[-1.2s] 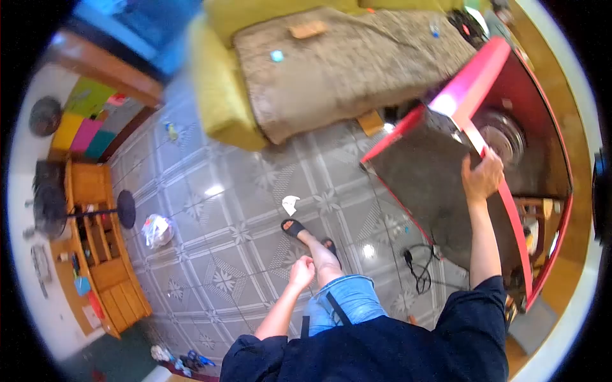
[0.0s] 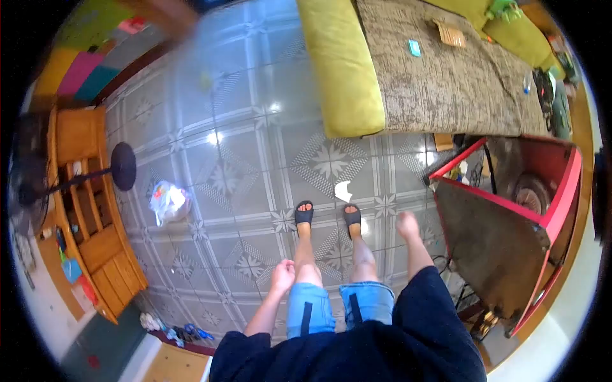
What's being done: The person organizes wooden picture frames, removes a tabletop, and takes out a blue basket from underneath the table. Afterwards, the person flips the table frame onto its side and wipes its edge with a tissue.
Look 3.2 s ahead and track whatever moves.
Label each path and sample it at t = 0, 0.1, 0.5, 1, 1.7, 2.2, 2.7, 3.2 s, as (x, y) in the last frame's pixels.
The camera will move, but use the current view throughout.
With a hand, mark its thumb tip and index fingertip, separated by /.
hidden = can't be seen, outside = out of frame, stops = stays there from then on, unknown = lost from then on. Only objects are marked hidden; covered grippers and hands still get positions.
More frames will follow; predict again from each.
white tissue: (342, 191) (342, 191) (342, 191) (341, 201) (511, 274) (531, 256) (529, 258) (510, 235)
left hand: (292, 267)/(292, 264) (290, 256)/(290, 253) (323, 236)/(323, 235) (325, 234)/(326, 233) (422, 238)/(424, 235) (430, 263)/(429, 260) (424, 267)/(422, 264) (429, 226)/(429, 223)
right hand: (400, 222)/(402, 215) (372, 216)/(373, 211) (342, 199)/(345, 185) (349, 204)/(351, 198) (524, 280)/(523, 285) (538, 273)/(541, 276) (535, 271)/(539, 275) (520, 241)/(527, 241)

